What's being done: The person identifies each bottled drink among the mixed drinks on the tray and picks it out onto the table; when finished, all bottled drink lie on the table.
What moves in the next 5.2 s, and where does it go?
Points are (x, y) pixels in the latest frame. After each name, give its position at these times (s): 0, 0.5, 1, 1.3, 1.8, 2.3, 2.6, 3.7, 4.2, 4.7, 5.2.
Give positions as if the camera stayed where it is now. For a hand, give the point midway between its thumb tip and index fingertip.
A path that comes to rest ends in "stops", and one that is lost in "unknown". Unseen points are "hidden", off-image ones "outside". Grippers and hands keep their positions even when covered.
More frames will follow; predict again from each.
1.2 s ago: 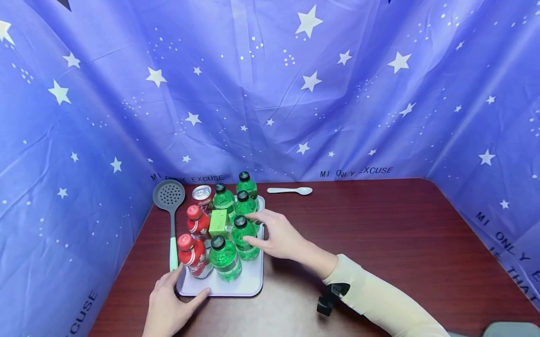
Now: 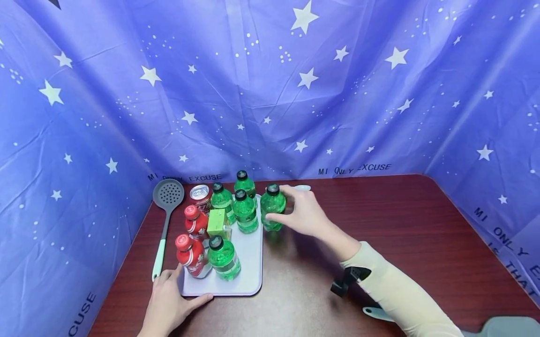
green soda bottle: (273, 208) (303, 193) (324, 186) (329, 186) stops
right hand: (271, 205) (304, 190) (326, 183) (333, 181) (337, 182) (338, 183) (339, 183) (338, 152) (318, 142) (292, 144) (266, 145)

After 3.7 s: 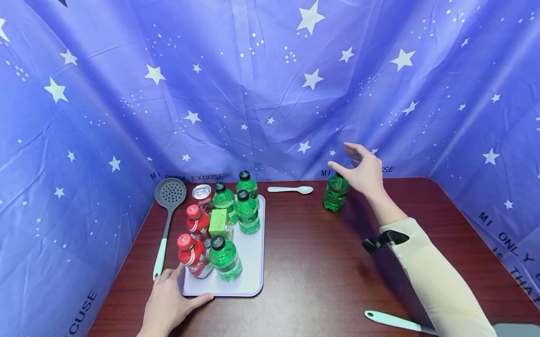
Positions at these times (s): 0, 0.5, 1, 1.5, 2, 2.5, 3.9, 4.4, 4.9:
green soda bottle: (246, 184) (246, 184) (246, 184) (246, 184) (246, 184) (246, 184) (258, 178) (283, 165) (315, 149)
right hand: (341, 153) (322, 143) (296, 145) (269, 145) (250, 163) (247, 177) (257, 164) (285, 149) (320, 131)

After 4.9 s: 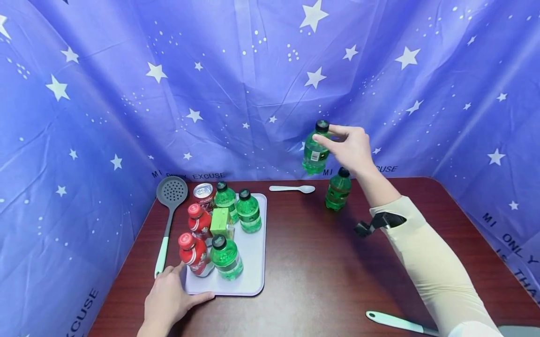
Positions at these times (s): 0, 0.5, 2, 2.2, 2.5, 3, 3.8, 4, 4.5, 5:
green soda bottle: (317, 149) (340, 138) (378, 165) (378, 170) (376, 177) (372, 185) (367, 188) stops
right hand: (323, 130) (351, 119) (392, 146) (391, 153) (389, 160) (384, 168) (379, 172) (379, 172) (380, 173) (374, 152)

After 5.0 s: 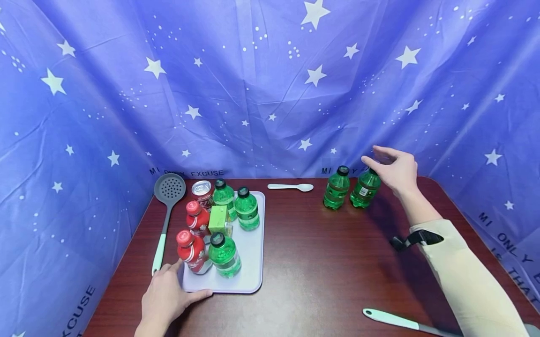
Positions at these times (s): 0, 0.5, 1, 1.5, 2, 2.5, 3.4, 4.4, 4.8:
green soda bottle: (247, 209) (247, 209) (247, 209) (247, 209) (247, 209) (247, 209) (254, 197) (320, 179) (344, 181)
right hand: (373, 152) (338, 135) (302, 142) (273, 164) (257, 185) (248, 201) (256, 193) (325, 175) (353, 175)

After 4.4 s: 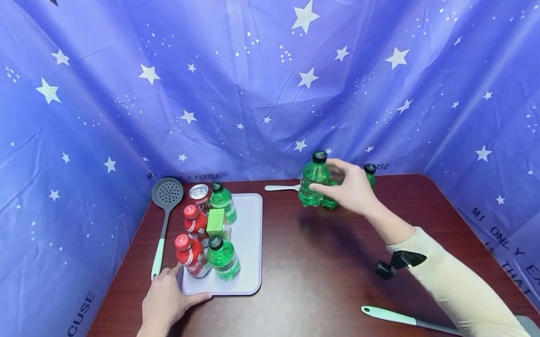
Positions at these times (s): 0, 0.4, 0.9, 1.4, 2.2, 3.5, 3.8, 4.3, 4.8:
green soda bottle: (315, 180) (338, 181) (375, 181) (395, 178) (399, 179) (392, 187) stops
right hand: (319, 175) (346, 175) (385, 178) (407, 175) (410, 172) (405, 180) (404, 180) (403, 179) (405, 161)

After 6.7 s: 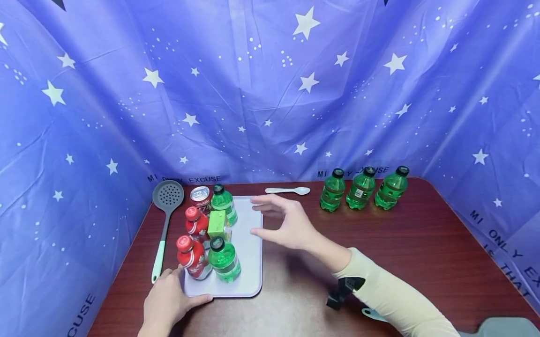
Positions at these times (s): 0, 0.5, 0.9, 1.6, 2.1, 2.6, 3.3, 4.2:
green soda bottle: (224, 259) (224, 259) (223, 259) (222, 259) (230, 255) (260, 230) (312, 209) (365, 203)
right hand: (255, 217) (235, 241) (227, 251) (220, 258) (228, 252) (260, 230) (314, 207) (374, 200)

